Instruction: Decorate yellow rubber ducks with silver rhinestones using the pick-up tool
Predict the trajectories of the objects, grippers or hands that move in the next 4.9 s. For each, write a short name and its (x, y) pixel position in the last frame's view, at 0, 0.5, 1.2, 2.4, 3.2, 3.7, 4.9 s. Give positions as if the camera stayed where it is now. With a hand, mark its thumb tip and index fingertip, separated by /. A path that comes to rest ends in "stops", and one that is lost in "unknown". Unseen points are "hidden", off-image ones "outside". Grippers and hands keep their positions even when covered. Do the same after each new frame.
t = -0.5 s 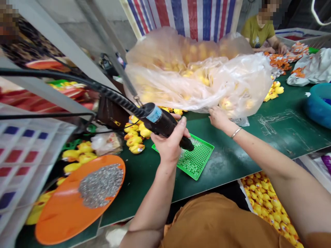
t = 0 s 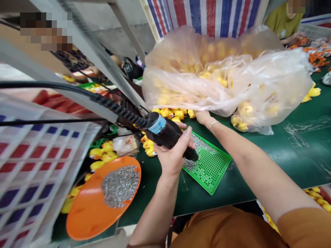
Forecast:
black electric screwdriver tool: (168, 134) (180, 145) (185, 152) (207, 197) (223, 180) (218, 176) (190, 161)
pair of yellow toy ducks: hidden (215, 124) (238, 188) (241, 192) (240, 196) (238, 189) (240, 186)
left hand: (193, 128)/(186, 127) (202, 141)/(196, 140) (205, 146)/(198, 145) (263, 198)/(234, 173) (270, 187)/(248, 175) (263, 182)/(239, 165) (212, 157)/(205, 156)
right hand: (195, 111)/(191, 106) (212, 133)/(210, 125) (234, 194)/(224, 173) (231, 189)/(230, 183) (231, 190)/(231, 181) (229, 187)/(230, 178) (230, 183)/(231, 177)

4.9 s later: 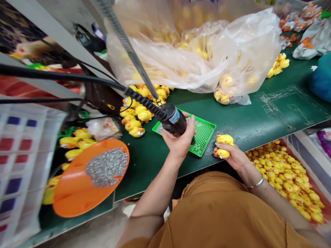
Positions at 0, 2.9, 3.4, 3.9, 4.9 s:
black electric screwdriver tool: (175, 121) (194, 106) (165, 104) (149, 105) (194, 109)
pair of yellow toy ducks: hidden (141, 96) (150, 88) (159, 80) hidden
left hand: (195, 115)/(189, 117) (216, 108)/(209, 109) (188, 101)/(185, 102) (175, 101)/(170, 101) (220, 115)/(212, 112)

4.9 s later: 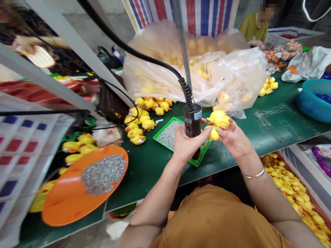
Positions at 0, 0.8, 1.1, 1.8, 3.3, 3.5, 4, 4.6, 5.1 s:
black electric screwdriver tool: (193, 121) (180, 131) (181, 131) (197, 132) (184, 121) (182, 130) (179, 133) (180, 135) (200, 134)
pair of yellow toy ducks: (217, 125) (219, 148) (220, 152) (227, 157) (224, 154) (224, 155) (223, 154) (227, 152) (229, 153)
left hand: (215, 128)/(209, 124) (199, 126)/(193, 124) (201, 126)/(194, 126) (231, 126)/(219, 121) (212, 119)/(206, 118) (201, 127)/(194, 127) (198, 129)/(192, 130) (213, 126)/(202, 125) (232, 128)/(218, 127)
right hand: (215, 130)/(216, 118) (221, 149)/(218, 141) (215, 153)/(215, 148) (216, 156)/(217, 154) (214, 153)/(215, 152) (214, 153)/(215, 152) (213, 153)/(215, 153) (214, 149)/(217, 148) (215, 149)/(217, 147)

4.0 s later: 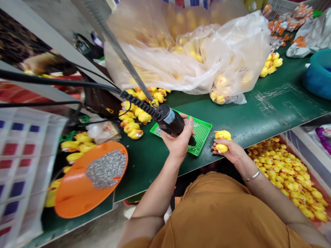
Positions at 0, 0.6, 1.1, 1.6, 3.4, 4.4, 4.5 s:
black electric screwdriver tool: (172, 123) (167, 123) (191, 121) (205, 109) (141, 98) (187, 107) (190, 108)
left hand: (193, 117)/(187, 118) (205, 110)/(194, 111) (228, 111)/(213, 112) (239, 108)/(226, 114) (167, 97)/(162, 98) (220, 111)/(205, 113) (218, 112)/(204, 114)
right hand: (213, 141)/(215, 141) (213, 138)/(216, 137) (214, 137)/(217, 135) (216, 136)/(218, 131) unknown

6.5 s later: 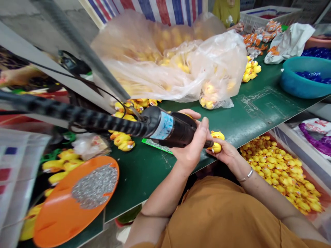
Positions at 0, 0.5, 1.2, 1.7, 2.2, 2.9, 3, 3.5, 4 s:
black electric screwdriver tool: (175, 129) (179, 126) (194, 122) (157, 126) (167, 129) (166, 128) (163, 129) (152, 135) (167, 133)
pair of yellow toy ducks: (217, 141) (216, 141) (217, 141) (212, 141) (213, 147) (212, 149) (212, 149) (213, 148) (217, 149)
left hand: (210, 119)/(198, 118) (210, 118)/(201, 118) (217, 119)/(210, 122) (191, 116)/(183, 116) (187, 122)/(181, 124) (185, 122)/(179, 124) (184, 122)/(177, 124) (182, 124)/(174, 125) (193, 123)/(185, 124)
right hand: (208, 139)/(211, 138) (208, 139)/(211, 138) (207, 140)/(211, 137) (203, 140)/(206, 137) (204, 146)/(204, 142) (204, 150)/(203, 143) (204, 151)/(202, 144) (205, 149)/(201, 145) (209, 149)/(207, 145)

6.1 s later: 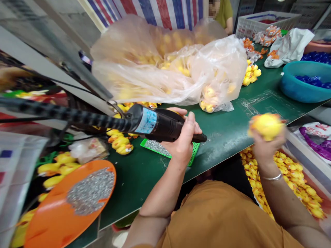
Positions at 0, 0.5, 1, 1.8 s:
black electric screwdriver tool: (163, 125) (163, 126) (167, 136) (189, 119)
pair of yellow toy ducks: hidden (276, 121) (220, 149) (214, 151)
left hand: (196, 111)/(187, 113) (198, 112)/(188, 114) (207, 121)/(193, 119) (216, 113)/(209, 117)

